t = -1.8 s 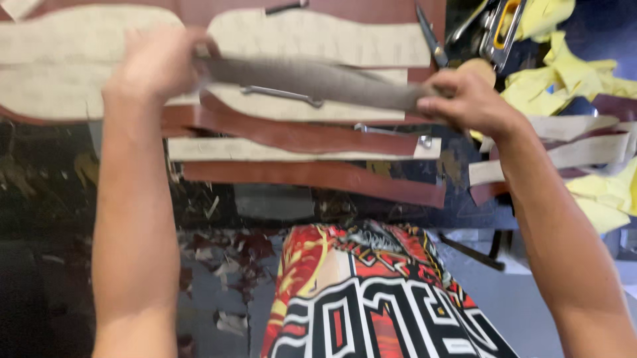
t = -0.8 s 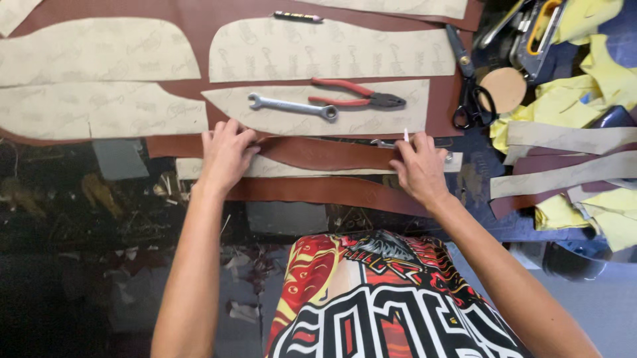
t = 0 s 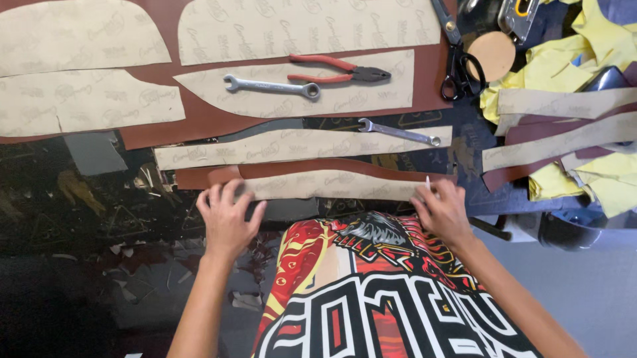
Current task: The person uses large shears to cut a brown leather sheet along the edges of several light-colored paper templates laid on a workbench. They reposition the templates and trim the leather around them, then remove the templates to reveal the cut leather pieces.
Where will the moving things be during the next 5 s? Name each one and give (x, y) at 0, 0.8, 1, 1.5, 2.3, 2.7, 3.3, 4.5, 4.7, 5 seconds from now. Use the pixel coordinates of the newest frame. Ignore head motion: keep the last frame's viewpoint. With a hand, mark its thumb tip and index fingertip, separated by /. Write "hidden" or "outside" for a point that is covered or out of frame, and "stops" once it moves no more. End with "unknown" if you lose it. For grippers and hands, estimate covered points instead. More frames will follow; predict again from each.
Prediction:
curved brown leather strip with beige back: (333, 184) (329, 161) (316, 49) hidden hidden hidden hidden hidden hidden hidden
curved brown leather strip: (323, 164) (329, 143) (315, 29) hidden hidden hidden hidden hidden hidden hidden
long beige template strip: (304, 143) (304, 143) (304, 143) (304, 143) (315, 155) (321, 154) (343, 157) (192, 171) (205, 156) (401, 137)
long brown leather strip: hidden hidden hidden hidden hidden hidden (435, 144) (342, 146) (353, 147) (392, 173)
small silver wrench: (400, 132) (400, 132) (400, 132) (385, 128) (356, 91) (368, 91) stops
white marking pencil: (428, 182) (417, 134) (414, 127) (403, 107) (374, 66) (438, 125) (461, 113) (451, 116) (461, 125) (427, 157)
left hand: (263, 205)/(252, 191) (237, 172)/(238, 158) (207, 81)/(202, 62) (288, 150)/(281, 132) (355, 159)/(339, 146) (395, 154)/(386, 151) (409, 147)/(403, 148) (293, 150)/(295, 120) (300, 155)/(295, 138) (356, 157)/(341, 117)
right hand: (409, 203)/(415, 188) (423, 163)/(423, 150) (445, 72)/(454, 59) (387, 144)/(398, 123) (368, 97)/(374, 86) (433, 141)/(432, 132) (452, 132)/(448, 120) (448, 138)/(445, 126) (456, 145)/(453, 135) (428, 196)/(415, 167)

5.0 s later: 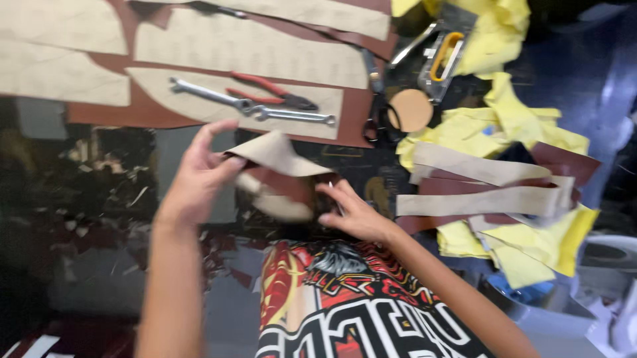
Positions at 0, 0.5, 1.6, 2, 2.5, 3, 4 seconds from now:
long beige template strip: (274, 152) (289, 140) (394, 176) (394, 176) (394, 176) (373, 184) (316, 182)
long brown leather strip: (284, 189) (209, 134) (232, 157) (231, 157) (232, 156) (231, 161) (238, 156)
white marking pencil: (330, 185) hidden (306, 190) (270, 199) (274, 193) (274, 182) (274, 156)
left hand: (240, 164)/(234, 126) (195, 138)/(171, 136) (295, 215)/(260, 180) (292, 216)/(256, 178) (293, 215)/(256, 175) (290, 214)/(254, 180) (204, 129)/(177, 108)
right hand: (323, 221)/(319, 192) (317, 195)/(316, 196) (314, 195)/(307, 188) (280, 202)/(272, 197) (284, 195)/(276, 192) (378, 178)/(356, 159) (267, 170)/(265, 175)

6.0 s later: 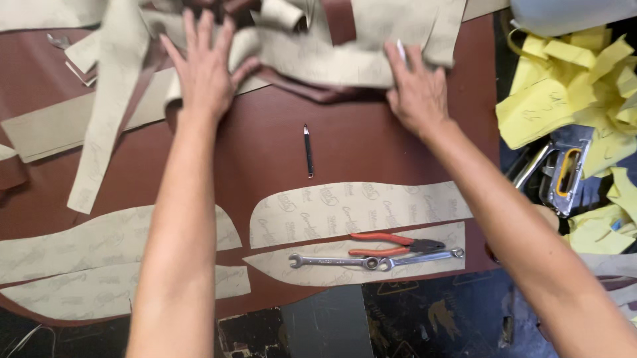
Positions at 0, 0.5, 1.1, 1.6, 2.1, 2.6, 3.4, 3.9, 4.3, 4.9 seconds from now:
white marking pencil: (401, 50) (427, 6) (478, 232) (470, 319) (475, 284) hidden hidden hidden hidden hidden
large brown leather sheet: (269, 154) (269, 154) (269, 154) (269, 154) (269, 154) (269, 154) (208, 146) (205, 156) (215, 160) (202, 160)
left hand: (260, 66)/(231, 22) (233, 112)/(200, 66) (196, 138)/(167, 120) outside outside (36, 303)/(33, 304) (34, 295)/(35, 301) (39, 316)/(37, 322) (39, 315)/(39, 323) outside
right hand: (395, 93)/(389, 45) (397, 71)/outside (462, 241)/(457, 228) (464, 327)/(461, 312) (457, 277)/(475, 271) (449, 266)/(456, 269) (466, 257)/(470, 266) (471, 269)/(467, 272) (455, 267)/(460, 270) (476, 257)/(480, 261)

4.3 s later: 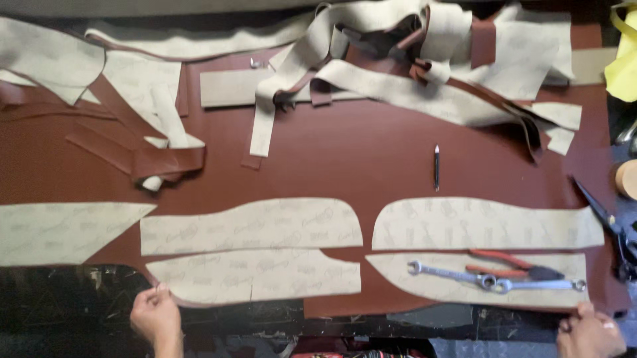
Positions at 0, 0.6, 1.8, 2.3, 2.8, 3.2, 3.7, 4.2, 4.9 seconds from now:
white marking pencil: hidden hidden hidden hidden hidden (400, 181) hidden hidden (352, 196)
tangled pile of leather strips: (428, 65) (428, 65) (428, 65) (428, 65) (428, 65) (428, 65) (398, 43) (403, 27) (494, 119)
bunch of leather offcuts: (134, 114) (134, 114) (134, 114) (134, 114) (134, 114) (132, 88) (121, 56) (217, 71) hidden
left hand: (165, 283)/(163, 291) (140, 262)/(129, 261) outside unknown
right hand: (572, 292)/(578, 295) (607, 278)/(611, 283) outside unknown

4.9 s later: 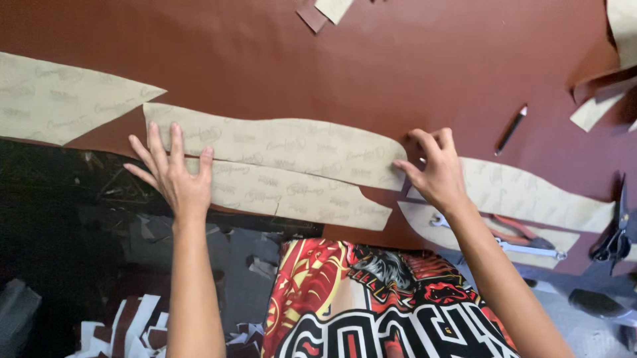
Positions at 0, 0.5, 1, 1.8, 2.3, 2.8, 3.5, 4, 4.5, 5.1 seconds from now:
large black shears: (619, 227) (619, 227) (619, 227) (619, 227) (619, 227) (619, 227) (619, 227) (619, 227) (619, 227) (527, 201)
white marking pencil: (422, 160) hidden hidden (414, 279) (408, 276) hidden hidden hidden hidden hidden
curved beige template: (279, 144) (290, 204) stops
left hand: (209, 148)/(177, 123) (250, 172)/(223, 145) (175, 206)/(142, 195) (116, 235)/(81, 229) (113, 228)/(79, 228) (319, 281)/(318, 266) (470, 307)/(479, 294) (437, 325)/(433, 316) (454, 330)/(451, 323) (447, 317)/(440, 305)
right hand: (400, 158)/(413, 132) (391, 218)/(397, 199) (416, 300)/(425, 284) (402, 273)/(408, 258) (400, 272)/(408, 259) (400, 296)/(403, 283) (539, 301)/(534, 288) unknown

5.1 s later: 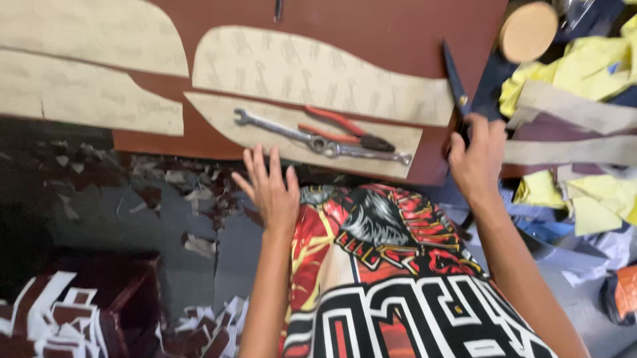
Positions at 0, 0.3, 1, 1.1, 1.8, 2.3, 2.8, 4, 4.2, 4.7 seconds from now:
large black shears: (464, 107) (470, 108) (508, 171) (511, 199) (500, 190) (492, 187) (476, 185) (437, 188) (432, 185) (417, 181)
large brown leather sheet: (348, 25) (348, 25) (348, 25) (348, 25) (459, 68) (462, 67) (464, 59) (462, 71) stops
left hand: (292, 171)/(276, 149) (310, 179)/(302, 164) (422, 181)/(418, 174) (425, 199)/(421, 195) (445, 188)/(445, 188) (449, 189)/(451, 192) (450, 195)/(451, 198) (447, 237)/(442, 240) (441, 241)/(438, 245) (430, 247)/(427, 250)
right hand: (457, 142)/(472, 124) (462, 150)/(479, 134) (556, 205)/(538, 205) (559, 220)/(539, 214) (556, 211)/(531, 203) (547, 205)/(522, 194) (529, 201)/(506, 193) (483, 206)/(464, 199) (481, 205)/(463, 198) (459, 200)/(439, 193)

